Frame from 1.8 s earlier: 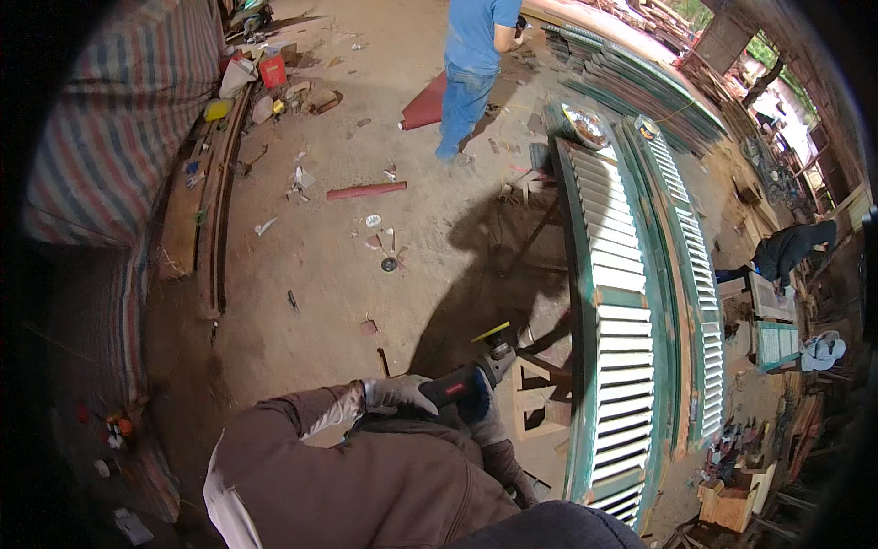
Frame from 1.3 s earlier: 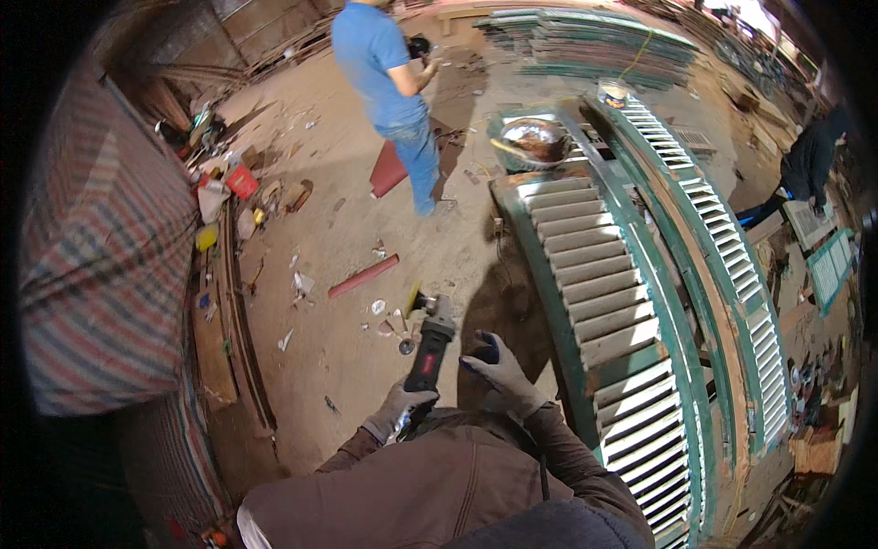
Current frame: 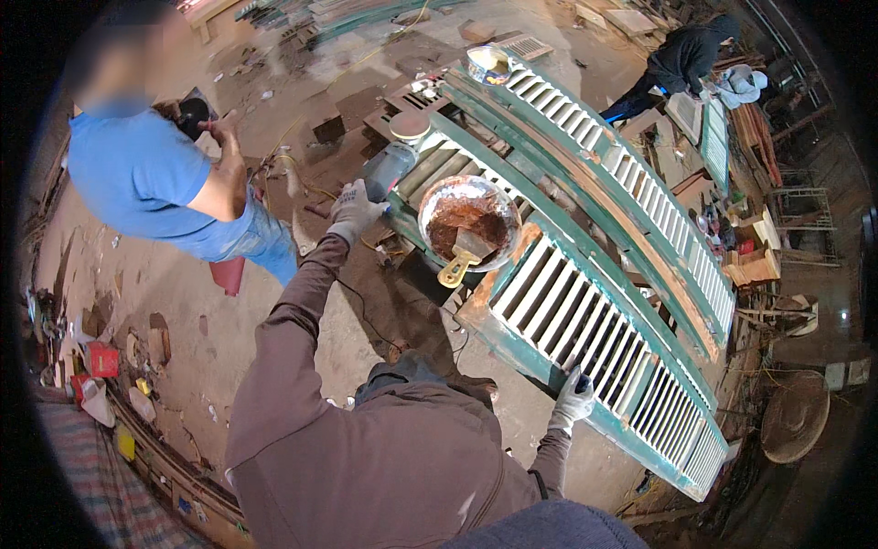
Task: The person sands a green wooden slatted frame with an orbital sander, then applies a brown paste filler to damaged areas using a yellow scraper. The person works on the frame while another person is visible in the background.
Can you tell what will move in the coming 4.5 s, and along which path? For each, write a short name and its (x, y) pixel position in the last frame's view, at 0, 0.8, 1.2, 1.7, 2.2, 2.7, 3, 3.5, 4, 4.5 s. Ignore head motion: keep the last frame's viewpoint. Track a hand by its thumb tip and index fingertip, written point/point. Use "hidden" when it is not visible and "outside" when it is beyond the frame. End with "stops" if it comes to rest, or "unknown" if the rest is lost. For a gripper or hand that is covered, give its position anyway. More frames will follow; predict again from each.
bowl of brown filler paste: (468, 222) (468, 222) (467, 220) (485, 316) (512, 443) (431, 434) (413, 358) (506, 232) hidden hidden
yellow-handled scraper: (462, 259) (462, 259) (462, 259) (465, 361) (536, 469) (510, 473) (480, 462) (443, 386) (454, 363) (451, 368)
left hand: (387, 206)/(363, 187) (394, 205)/(367, 175) (424, 212)/(428, 217) (419, 314)/(435, 300) (457, 412)/(463, 377) (380, 407)/(392, 388) (348, 331)/(365, 309) (475, 181)/(497, 193) stops
right hand: (579, 368)/(576, 379) (572, 368)/(576, 373) (481, 377)/(508, 361) (465, 363)/(466, 334) (511, 466)/(519, 451) (512, 473)/(522, 452) (479, 448)/(490, 435) (447, 372)/(456, 358) (452, 354)/(454, 343) (448, 363)/(449, 344)

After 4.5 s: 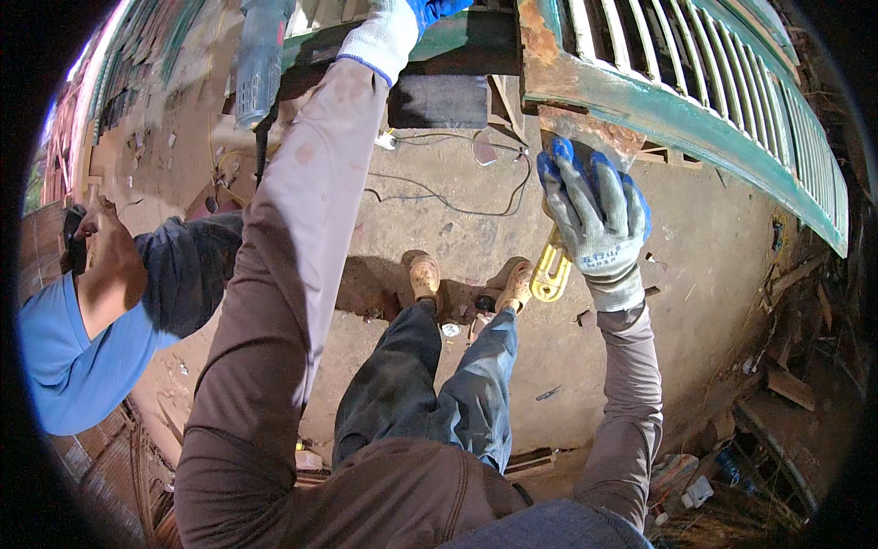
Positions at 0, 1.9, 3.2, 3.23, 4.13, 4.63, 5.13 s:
yellow-handled scraper: (569, 206) (656, 205) (590, 259) (574, 253) (504, 208) stops
right hand: (559, 202)/(541, 169) (641, 200)/(630, 171) (603, 223)/(607, 199) (583, 220)/(590, 198) (525, 182)/(552, 154) (522, 174)/(554, 157) (508, 178)/(542, 164)

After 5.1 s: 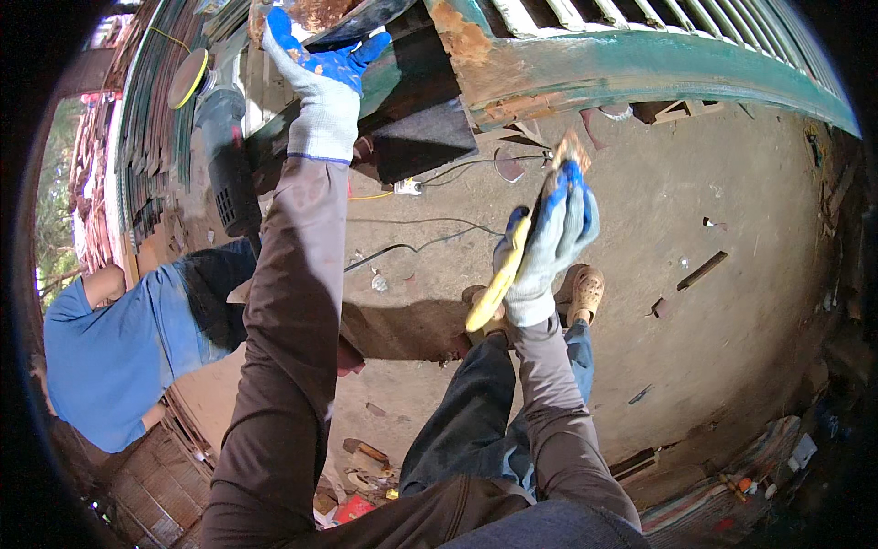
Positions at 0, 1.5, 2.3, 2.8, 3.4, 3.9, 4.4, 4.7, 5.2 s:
bowl of brown filler paste: (329, 19) (326, 19) (329, 12) (326, 24) (336, 31) (333, 30) (337, 15) (331, 3) outside
yellow-handled scraper: (523, 233) (583, 175) (507, 208) (535, 219) (614, 153) (597, 257) (468, 255) (513, 250) (677, 264)
left hand: (269, 15)/outside (264, 30)/outside (255, 22)/outside (266, 22)/outside (269, 32)/outside (270, 28)/outside (273, 21)/outside (262, 22)/outside (265, 41)/(262, 21)
right hand: (511, 203)/(538, 177) (582, 154)/(615, 134) (492, 194)/(513, 158) (523, 227)/(502, 191) (614, 156)/(583, 139) (604, 227)/(596, 193) (472, 238)/(471, 197) (485, 228)/(501, 192) (665, 244)/(661, 227)

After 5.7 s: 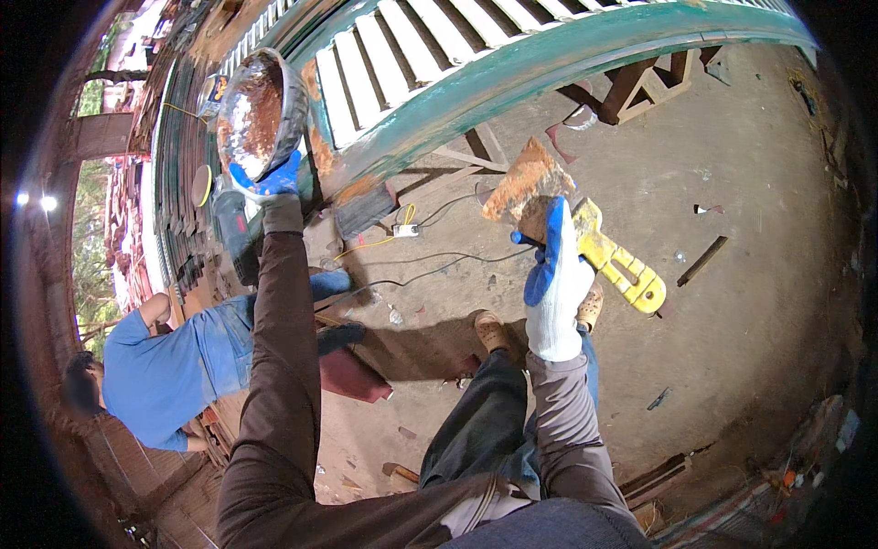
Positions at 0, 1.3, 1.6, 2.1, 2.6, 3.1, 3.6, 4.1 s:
bowl of brown filler paste: (261, 117) (272, 108) (267, 114) (263, 177) (524, 167) (751, 167) (705, 111) outside
yellow-handled scraper: (579, 226) (560, 181) (562, 270) (566, 298) (749, 339) (719, 315) (770, 222) (775, 175)
left hand: (233, 158)/(251, 132) (243, 165)/(249, 141) (242, 161)/(250, 137) (259, 230)/(280, 202) (458, 311)/(458, 261) (698, 254)/(611, 81) (653, 99)/(581, 36) outside
right hand: (555, 218)/(556, 202) (516, 154)/(522, 150) (543, 248)/(546, 233) (555, 278)/(551, 239) (709, 302)/(730, 254) (735, 286)/(764, 208) (734, 200)/(728, 159) (763, 147)/(754, 138)

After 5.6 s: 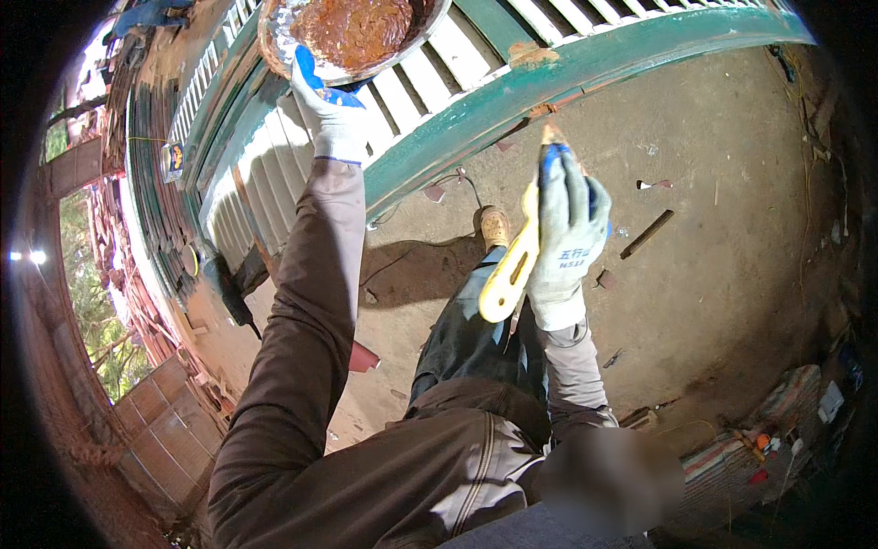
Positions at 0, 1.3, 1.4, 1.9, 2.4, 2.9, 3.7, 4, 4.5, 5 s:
bowl of brown filler paste: (353, 30) (355, 13) (352, 14) (351, 11) (346, 8) (350, 7) (343, 6) (337, 9) (339, 9) (344, 6)
yellow-handled scraper: (525, 226) (538, 160) (516, 145) (519, 139) (504, 141) (513, 147) (514, 180) (544, 188) (502, 198) (495, 193)
left hand: (288, 62)/(300, 40) (291, 60)/(300, 37) (291, 59)/(301, 36) (289, 55)/(303, 34) (290, 54)/(302, 31) (290, 55)/(302, 29) (283, 51)/(291, 27) stops
right hand: (538, 198)/(549, 154) (559, 157)/(588, 108) (548, 147)/(573, 103) (553, 140)/(581, 103) (539, 139)/(568, 102) (546, 145)/(568, 104) (504, 166)/(534, 135) (531, 162)/(563, 133) (491, 178)/(513, 145) (486, 188)/(509, 151)

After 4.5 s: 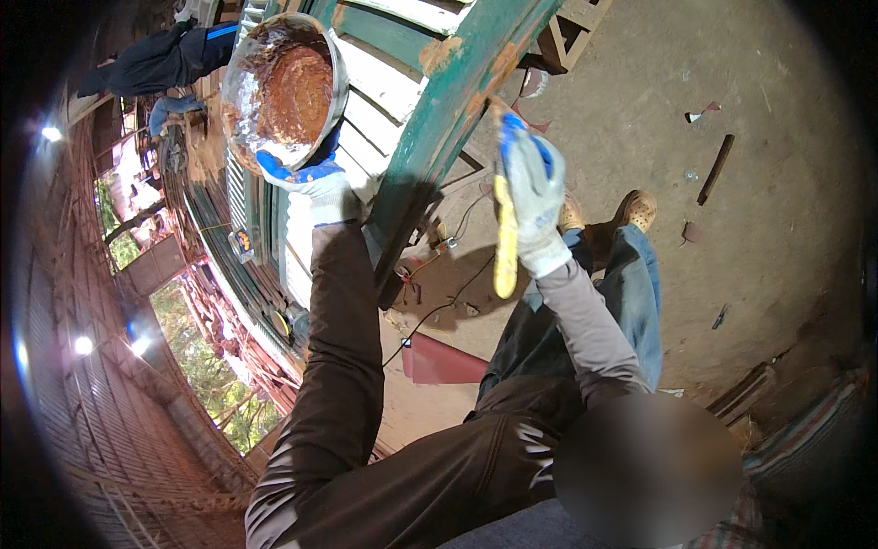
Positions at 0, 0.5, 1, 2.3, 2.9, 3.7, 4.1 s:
yellow-handled scraper: (503, 199) (492, 197) (479, 197) (472, 201) (465, 218) (519, 191) (536, 185)
right hand: (489, 181)/(488, 143) (485, 194)/(485, 151) (499, 183)/(477, 143) (495, 172)/(486, 127) (488, 195)/(476, 148) (517, 168)/(517, 110) (510, 159)/(515, 127)

